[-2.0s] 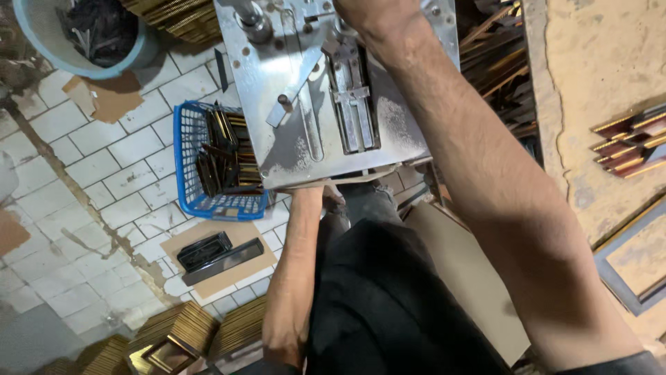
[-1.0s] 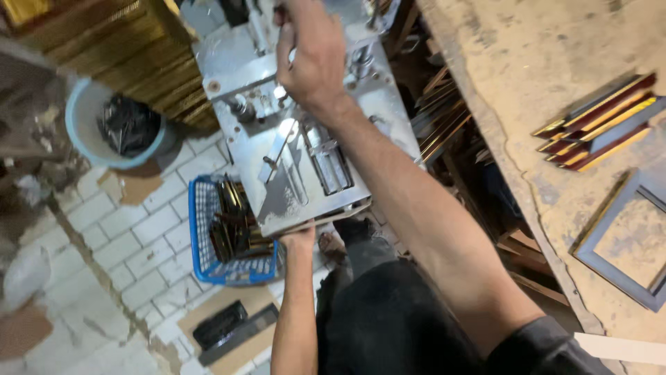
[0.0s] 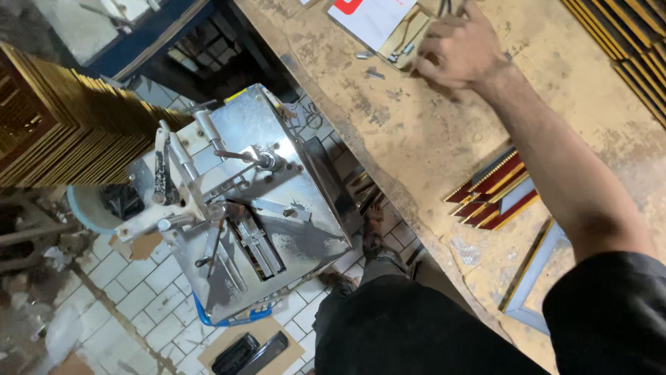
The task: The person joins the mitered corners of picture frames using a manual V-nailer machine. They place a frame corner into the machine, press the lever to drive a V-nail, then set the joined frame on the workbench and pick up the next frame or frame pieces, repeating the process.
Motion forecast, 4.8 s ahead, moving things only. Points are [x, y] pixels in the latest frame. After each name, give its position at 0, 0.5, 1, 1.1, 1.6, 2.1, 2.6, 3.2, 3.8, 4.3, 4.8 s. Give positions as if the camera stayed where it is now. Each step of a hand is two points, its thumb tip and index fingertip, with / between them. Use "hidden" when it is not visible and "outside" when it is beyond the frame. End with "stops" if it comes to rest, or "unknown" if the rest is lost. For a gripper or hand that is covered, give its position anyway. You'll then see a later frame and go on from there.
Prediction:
left hand: [295, 329]/[294, 325] [306, 327]/[308, 324] [309, 333]/[313, 331] [309, 333]/[312, 330] [305, 334]/[309, 332] [310, 336]/[312, 335] [309, 336]/[311, 333] [306, 334]/[307, 334] [306, 335]/[308, 335] [305, 332]/[307, 333] [294, 338]/[291, 333]
right hand: [409, 59]/[425, 52] [397, 57]/[400, 42] [388, 62]/[398, 44] [385, 65]/[398, 47] [388, 50]/[394, 44] [392, 53]/[405, 33] [393, 58]/[400, 38] [403, 46]/[406, 37] [415, 64]/[420, 53] [407, 51]/[413, 51] [411, 35]/[411, 40]

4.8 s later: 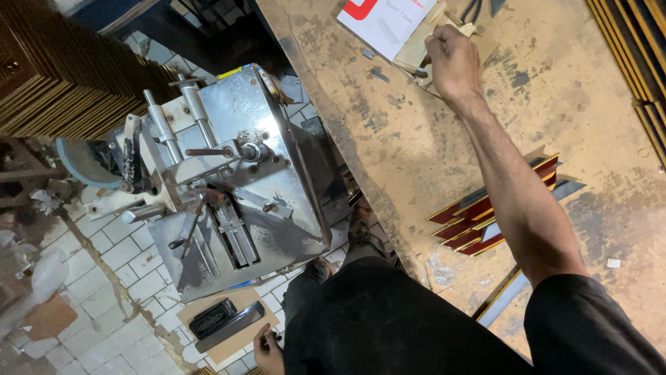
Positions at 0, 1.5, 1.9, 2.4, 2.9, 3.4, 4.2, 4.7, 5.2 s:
white and red V-nail box with brown paper: [400, 25] [394, 9] [391, 12] [389, 13] [411, 39] stops
silver V-nail strip: hidden hidden hidden [408, 56] [422, 154] [416, 157] [413, 156] [407, 47] [298, 249]
silver V-nail strip: hidden [412, 46] [415, 43] [413, 51] [429, 148] [420, 153] [417, 151] [411, 43] [423, 59]
left hand: [265, 320]/[263, 314] [394, 39]/[392, 46] [391, 44]/[391, 44] [388, 44]/[385, 44] [406, 151]/[412, 118] [405, 161]/[406, 147] [370, 189]/[368, 168] [323, 240]/[314, 225] [284, 257]/[283, 240]
right hand: [428, 35]/[427, 40] [393, 63]/[410, 33] [401, 47]/[410, 29] [404, 54]/[415, 39] [437, 158]/[441, 145] [416, 163]/[421, 151] [419, 160]/[425, 147] [425, 59]/[427, 54] [304, 251]/[297, 240]

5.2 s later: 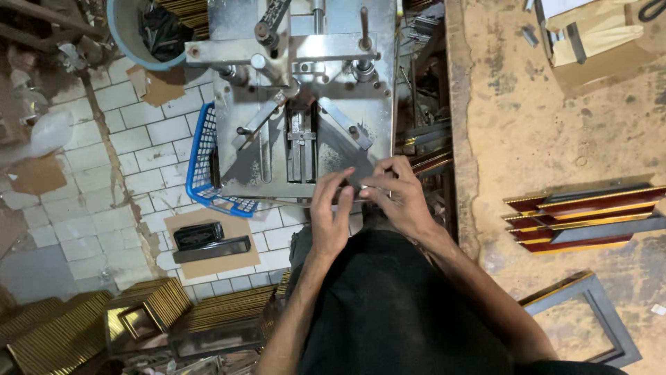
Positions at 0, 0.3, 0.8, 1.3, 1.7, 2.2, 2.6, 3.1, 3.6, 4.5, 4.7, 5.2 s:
silver V-nail strip: [361, 189] [341, 169] [327, 127] [321, 145] [318, 145] [323, 138] [326, 128] hidden hidden hidden hidden hidden
metal nail magazine slider: [302, 144] [302, 144] [318, 152] hidden hidden hidden hidden [309, 159] [309, 171] stops
red and gold molding piece: hidden hidden hidden hidden hidden hidden hidden hidden hidden [273, 146] [286, 121] [295, 119]
red and gold molding piece: hidden hidden hidden hidden hidden hidden hidden hidden hidden [347, 166] [343, 152] [342, 120]
left hand: [346, 190]/[349, 174] [314, 175]/[307, 155] [333, 172]/[316, 139] [322, 167]/[317, 173] [322, 165]/[318, 172] [326, 164]/[322, 169] [324, 163]/[320, 170] [309, 160]/[305, 153] [568, 216]/[579, 189] [268, 174]/[260, 158] [281, 149]/[276, 133] [295, 141]/[288, 122]
right hand: [367, 193]/[364, 180] [344, 172]/[343, 161] [333, 142]/[336, 134] [330, 159]/[331, 145] [330, 162]/[327, 148] [330, 157]/[328, 144] [324, 153]/[328, 132] [351, 196]/[359, 176] [596, 268]/[609, 237] [368, 198]/[370, 180] [356, 175]/[358, 158] [351, 143]/[355, 129]

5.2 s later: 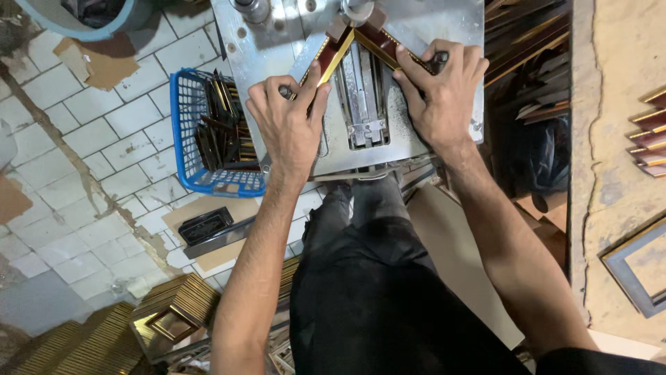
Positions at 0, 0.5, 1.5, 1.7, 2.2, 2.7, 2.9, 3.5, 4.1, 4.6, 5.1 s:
red and gold molding piece: [328, 60] [327, 56] [322, 81] [322, 81] [322, 81] [322, 81] [322, 81] [322, 81] [293, 216] [342, 167] [314, 176]
red and gold molding piece: [387, 50] [386, 47] [382, 67] [382, 67] [382, 67] [382, 67] [382, 67] [382, 67] [333, 131] [327, 63] [341, 107]
red and gold molding piece: hidden hidden outside outside [296, 110] [321, 57] [324, 60] [325, 60] [387, 93] [393, 53] [428, 135]
red and gold molding piece: hidden hidden outside outside [375, 65] [408, 79] [388, 52] [387, 52] [431, 183] [400, 159] [376, 209]
left hand: [329, 92]/[317, 68] [324, 91]/[314, 75] [633, 96]/[637, 70] [623, 92]/[620, 79] [298, 159]/[297, 144] [314, 100]/[306, 81] [322, 93]/[313, 72] [324, 90]/[316, 71] [323, 143]/[315, 129] [332, 84]/[320, 69] [335, 206]/[325, 193]
right hand: [399, 80]/[405, 60] [391, 77]/[397, 54] outside outside [418, 98]/[401, 58] [422, 108]/[426, 86] [401, 81]/[406, 56] [391, 72]/[397, 49] [412, 118]/[403, 88] [391, 74]/[398, 51] [362, 123]/[353, 91]

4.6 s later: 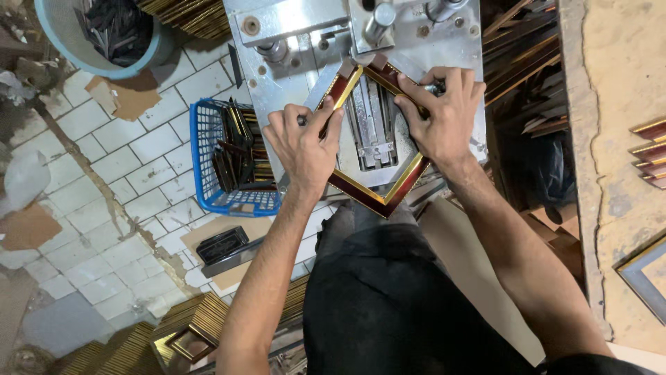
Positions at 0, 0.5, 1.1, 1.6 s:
red and gold molding piece: [354, 192] [327, 200] [411, 111] [402, 85]
red and gold molding piece: [336, 96] [350, 134] [415, 196] [407, 181]
red and gold molding piece: [398, 83] [435, 157] [363, 205] [353, 193]
red and gold molding piece: [409, 180] [388, 229] [340, 113] [336, 95]
left hand: [341, 114]/[329, 101] [348, 227]/[338, 214] [337, 141]/[324, 125] [337, 119]/[329, 105]
right hand: [397, 102]/[402, 81] [371, 148]/[361, 120] [421, 137]/[434, 123] [396, 98]/[404, 74]

